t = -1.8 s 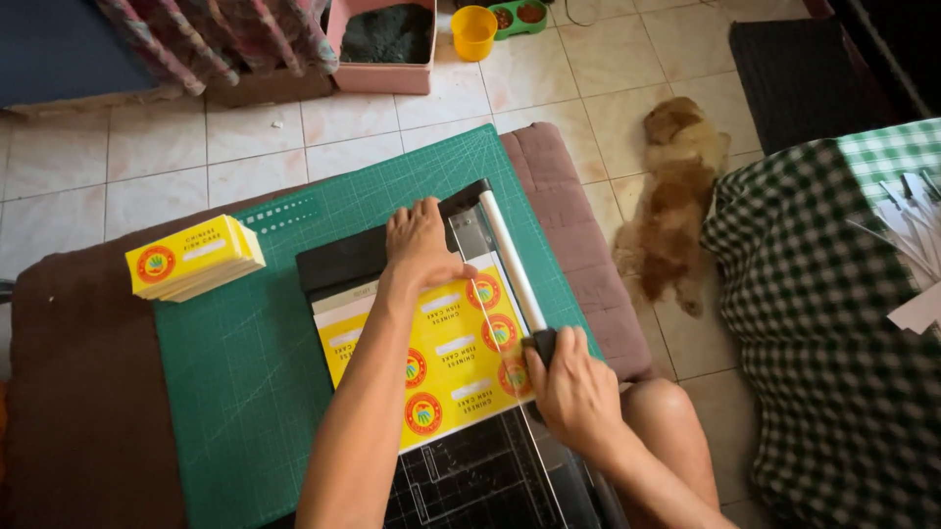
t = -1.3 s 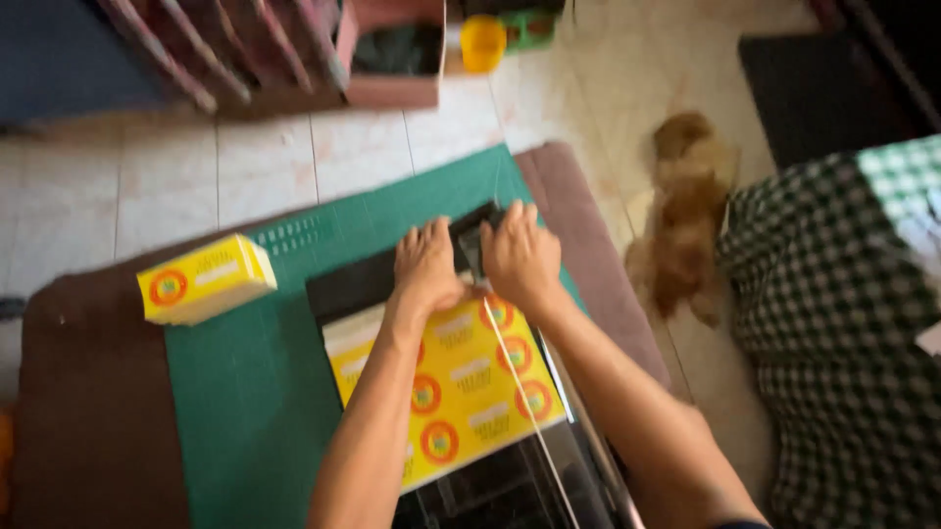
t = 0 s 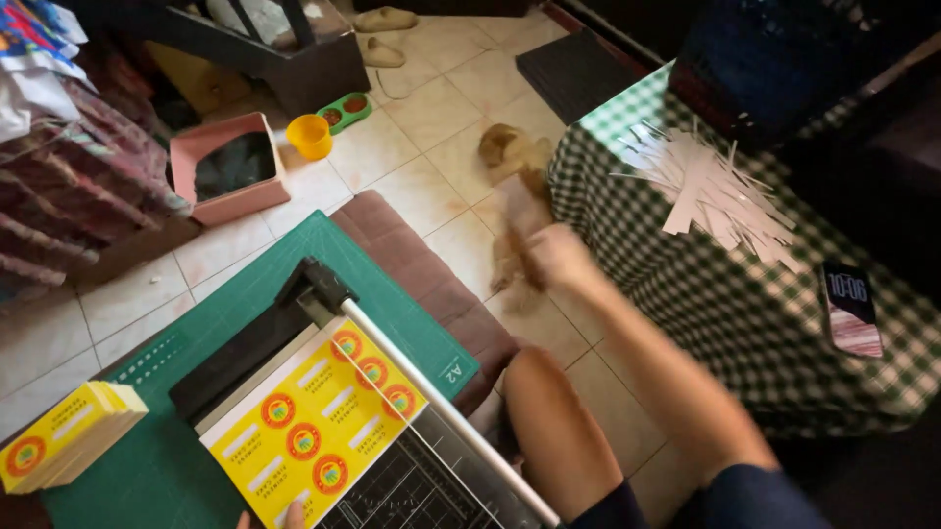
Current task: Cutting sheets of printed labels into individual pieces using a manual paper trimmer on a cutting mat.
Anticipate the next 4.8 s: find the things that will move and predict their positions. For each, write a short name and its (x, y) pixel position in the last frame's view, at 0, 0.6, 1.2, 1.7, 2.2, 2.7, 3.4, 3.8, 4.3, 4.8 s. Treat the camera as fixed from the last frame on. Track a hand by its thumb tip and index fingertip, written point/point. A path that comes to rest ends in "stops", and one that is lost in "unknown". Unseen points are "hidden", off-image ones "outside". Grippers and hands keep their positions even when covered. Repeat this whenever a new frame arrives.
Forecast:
yellow printed label sheet: (312, 426) (319, 426) (314, 431) (309, 436) (306, 453) (289, 495) (314, 520) (328, 470) (329, 464) (335, 463)
black sliding cutter head of the paper trimmer: (324, 287) (324, 287) (324, 287) (324, 287) (325, 291) (461, 441) (443, 430) (447, 428) (479, 441) (526, 505)
left hand: (323, 477)/(279, 485) (300, 497)/(247, 523) (264, 499)/(253, 507) (307, 479)/(309, 471) (327, 492)/(326, 487) outside outside (299, 491)/(288, 491) (298, 490)/(292, 481) (297, 492)/(298, 473)
right hand: (533, 262)/(540, 257) (442, 366)/(444, 362) (362, 486)/(358, 456) (356, 476)/(348, 466) (316, 301)/(336, 280) (438, 434)/(473, 436) (412, 468)/(381, 382) (408, 467)/(385, 375) (448, 447)/(452, 404) (468, 495)/(483, 432)

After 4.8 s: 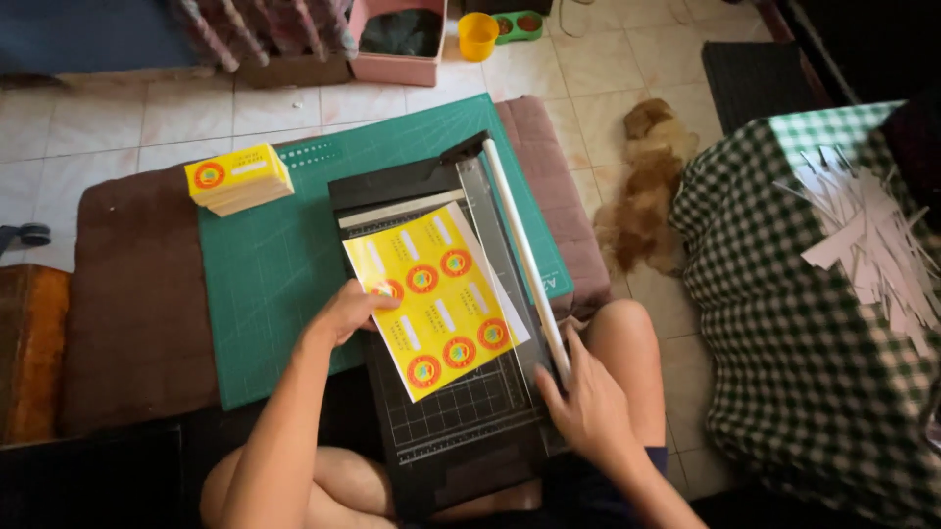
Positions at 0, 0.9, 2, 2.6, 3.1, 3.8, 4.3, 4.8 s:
yellow printed label sheet: (434, 300) (465, 280) (464, 277) stops
left hand: (400, 303)/(401, 293) (436, 265)/(421, 257) (409, 252)/(403, 237) (425, 253)/(405, 230) stops
right hand: (540, 373)/(571, 335) (507, 219)/(507, 228) (506, 217)/(502, 220) (507, 217)/(504, 219) (507, 218)/(503, 220) (507, 224)/(503, 226) (541, 320)/(539, 311) (546, 327)/(545, 319)

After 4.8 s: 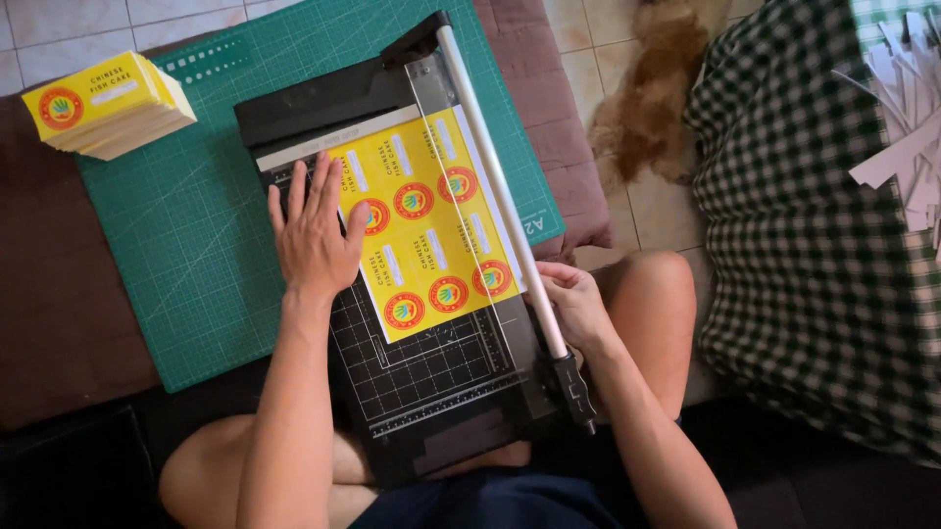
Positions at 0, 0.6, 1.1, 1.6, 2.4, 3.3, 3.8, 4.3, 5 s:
black sliding cutter head of the paper trimmer: (572, 388) (572, 388) (572, 388) (572, 388) hidden (560, 374) (536, 298) (499, 196) (450, 69)
left hand: (367, 203)/(341, 164) (367, 202)/(340, 163) (368, 204)/(340, 164) (368, 203)/(340, 165) (375, 207)/(342, 168) (452, 131)/(384, 50) (451, 130)/(382, 48) (449, 133)/(387, 55) (443, 136)/(371, 33)
right hand: (531, 278)/(531, 266) (532, 279)/(532, 267) (533, 279)/(533, 268) (534, 278)/(533, 268) (469, 277)/(475, 245) (542, 361)/(569, 349) (516, 296)/(550, 297) (478, 188)/(511, 190) (487, 78)/(497, 61)

